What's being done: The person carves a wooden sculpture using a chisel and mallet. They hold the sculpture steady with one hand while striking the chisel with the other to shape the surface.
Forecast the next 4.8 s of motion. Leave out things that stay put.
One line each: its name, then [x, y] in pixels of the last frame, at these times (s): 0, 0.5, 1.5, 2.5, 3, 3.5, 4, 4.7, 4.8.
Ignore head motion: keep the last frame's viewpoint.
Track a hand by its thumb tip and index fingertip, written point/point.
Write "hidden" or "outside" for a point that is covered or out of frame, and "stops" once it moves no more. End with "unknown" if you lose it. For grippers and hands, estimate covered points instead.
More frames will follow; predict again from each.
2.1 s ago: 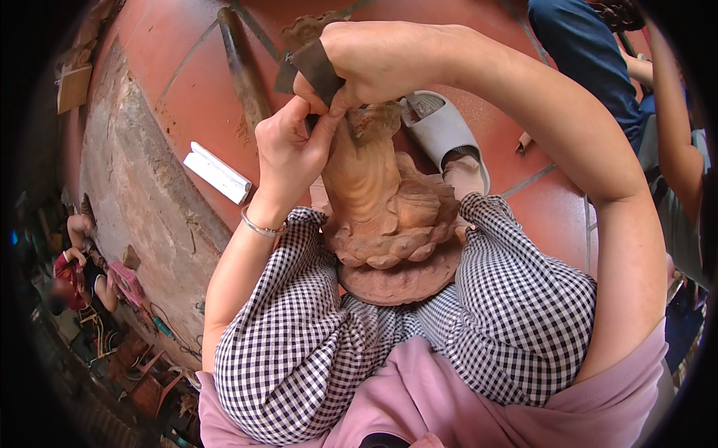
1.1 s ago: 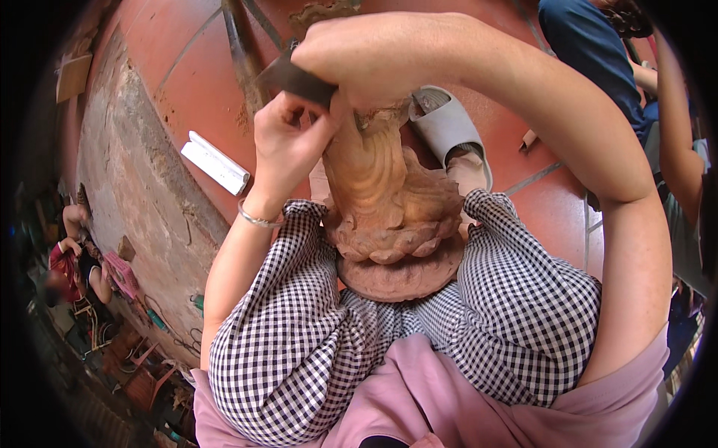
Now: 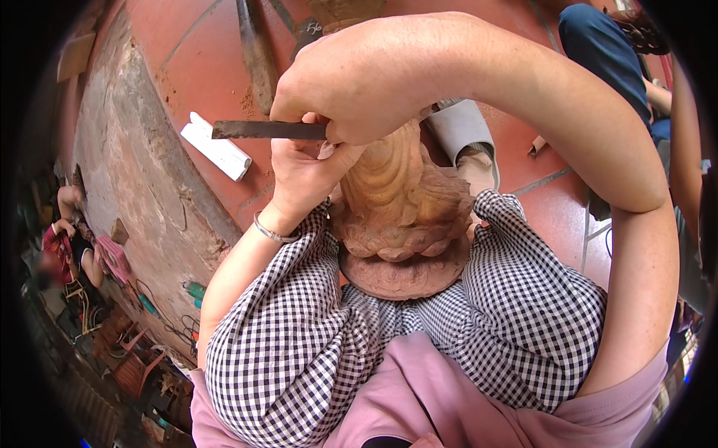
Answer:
flat metal scraper blade: [276, 130] [268, 115] [284, 112] [331, 54] [318, 63] [307, 39] [309, 23] [295, 30] [281, 43]
left hand: [357, 136]/[347, 116] [352, 117]/[337, 106] [362, 117]/[352, 107] [362, 93]/[355, 85] [360, 99]/[353, 84] [355, 86]/[348, 77] [344, 60]/[338, 63] [338, 62]/[339, 66] [331, 62]/[331, 63]
right hand: [343, 126]/[325, 129] [333, 113]/[325, 108] [340, 105]/[323, 99] [362, 80]/[322, 77] [363, 89]/[327, 87] [345, 85]/[327, 76] [327, 61]/[310, 57] [314, 65]/[312, 61] [311, 66]/[304, 62]

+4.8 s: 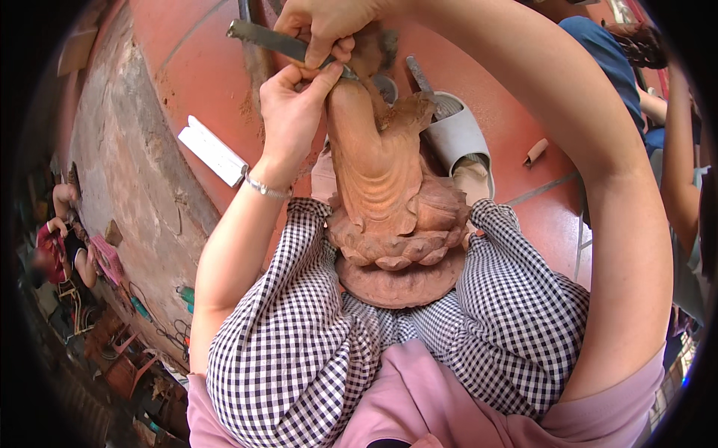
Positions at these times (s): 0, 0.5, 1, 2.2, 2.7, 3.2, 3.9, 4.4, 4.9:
flat metal scraper blade: [289, 46] [295, 38] [412, 76] [392, 96] [391, 107] [385, 109] [372, 111] [361, 64] [359, 76]
left hand: [338, 68]/[338, 69] [341, 57]/[345, 58] [345, 102]/[336, 99] [354, 116]/[345, 112] [355, 127]/[347, 127] [354, 128]/[346, 126] [347, 120]/[342, 117] [342, 90]/[340, 87] [341, 97]/[341, 97]
right hand: [319, 71]/[312, 66] [322, 64]/[314, 61] [437, 59]/[418, 56] [400, 98]/[418, 87] [405, 115]/[424, 103] [403, 111]/[417, 99] [397, 105]/[398, 88] [386, 67]/[378, 55] [373, 66]/[371, 55]

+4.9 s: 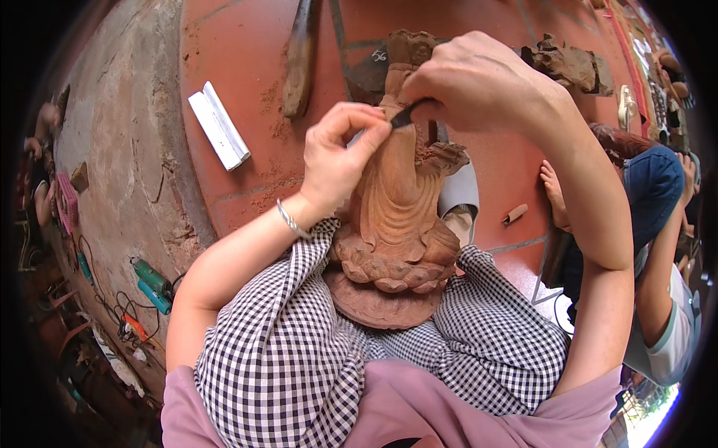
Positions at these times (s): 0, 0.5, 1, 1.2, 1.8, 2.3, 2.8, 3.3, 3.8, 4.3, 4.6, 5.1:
flat metal scraper blade: [408, 111] [402, 92] [407, 89] [409, 108] [399, 92] [416, 89] [430, 110] [420, 127] [409, 118] [409, 108] [414, 115] [417, 124]
left hand: [385, 123]/[383, 123] [382, 107]/[380, 105] [384, 102]/[382, 103] [387, 115]/[383, 114] [381, 119]/[379, 117] [386, 103]/[382, 102] [401, 116]/[394, 110] [397, 124]/[389, 120] [388, 116]/[381, 115] [388, 106]/[382, 105] [391, 108]/[384, 109] [389, 118]/[383, 116]
right hand: [427, 107]/[427, 97] [418, 98]/[412, 89] [426, 98]/[428, 89] [431, 106]/[428, 95] [414, 98]/[423, 89] [426, 101]/[433, 89] [436, 124]/[454, 116] [426, 129]/[442, 124] [415, 127]/[436, 122] [414, 115]/[436, 113] [419, 121]/[437, 117] [423, 126]/[444, 120]

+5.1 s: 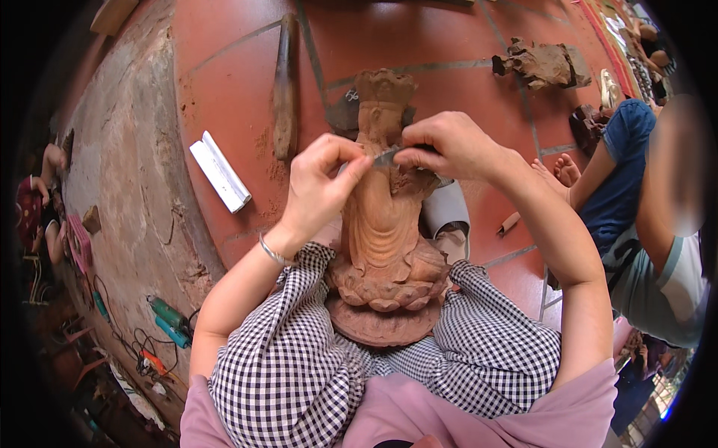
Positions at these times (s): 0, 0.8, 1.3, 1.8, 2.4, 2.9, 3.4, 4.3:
flat metal scraper blade: [390, 156] [380, 144] [374, 126] [377, 132] [390, 141] [381, 132] [374, 147] [371, 148]
left hand: [363, 154]/[359, 152] [358, 151]/[354, 152] [357, 141]/[355, 145] [361, 139]/[357, 143] [368, 143]/[361, 143] [359, 141]/[356, 141] [355, 157]/[354, 161] [360, 160]/[355, 162]
right hand: [395, 156]/[416, 147] [388, 147]/[408, 131] [386, 133]/[400, 119] [388, 137]/[409, 129] [395, 147]/[416, 142] [389, 137]/[408, 124] [388, 144]/[397, 129] [384, 141]/[390, 125]

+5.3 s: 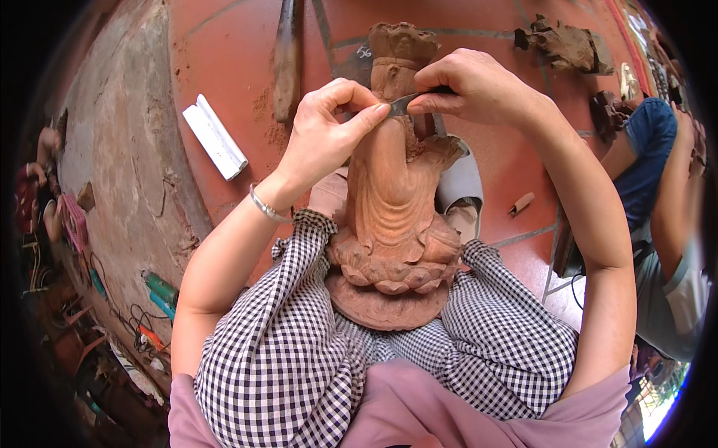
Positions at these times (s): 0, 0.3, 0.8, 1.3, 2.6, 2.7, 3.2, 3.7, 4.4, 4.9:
flat metal scraper blade: [405, 103] [401, 91] [413, 93] [396, 48] hidden hidden hidden hidden hidden hidden
left hand: [383, 107]/[375, 110] [348, 81]/[362, 87] [363, 91]/[367, 90] [327, 68]/[334, 70] [498, 40]/[486, 63] [484, 25]/[480, 48] outside/[467, 31] [491, 23]/[487, 54] [514, 66]/[492, 82] [518, 66]/[491, 76]
right hand: [412, 110]/[436, 93] [411, 94]/[435, 98] [425, 96]/[425, 103] [437, 104]/[443, 94] [416, 74]/[409, 59] [413, 68]/[406, 61] [401, 69]/[392, 55] [405, 70]/[400, 56] [417, 99]/[412, 71] [423, 85]/[419, 62]

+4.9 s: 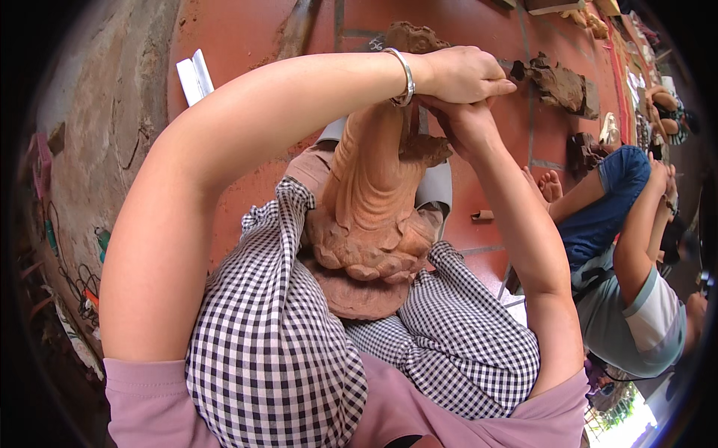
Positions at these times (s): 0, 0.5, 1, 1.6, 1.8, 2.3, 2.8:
flat metal scraper blade: hidden hidden [447, 106] [444, 96] [439, 74] [442, 79] [439, 110]
left hand: [514, 91]/[486, 95] [511, 81]/[485, 83] [369, 113]/[368, 99] [369, 119]/[368, 119] [373, 92]/[372, 92] [371, 100]/[369, 99] [365, 122]/[362, 121]
right hand: [423, 88]/[422, 68] [420, 80]/[410, 67] [415, 103]/[414, 100] [403, 106]/[401, 101] [399, 83]/[400, 88] [400, 93]/[399, 91] [428, 102]/[414, 103]

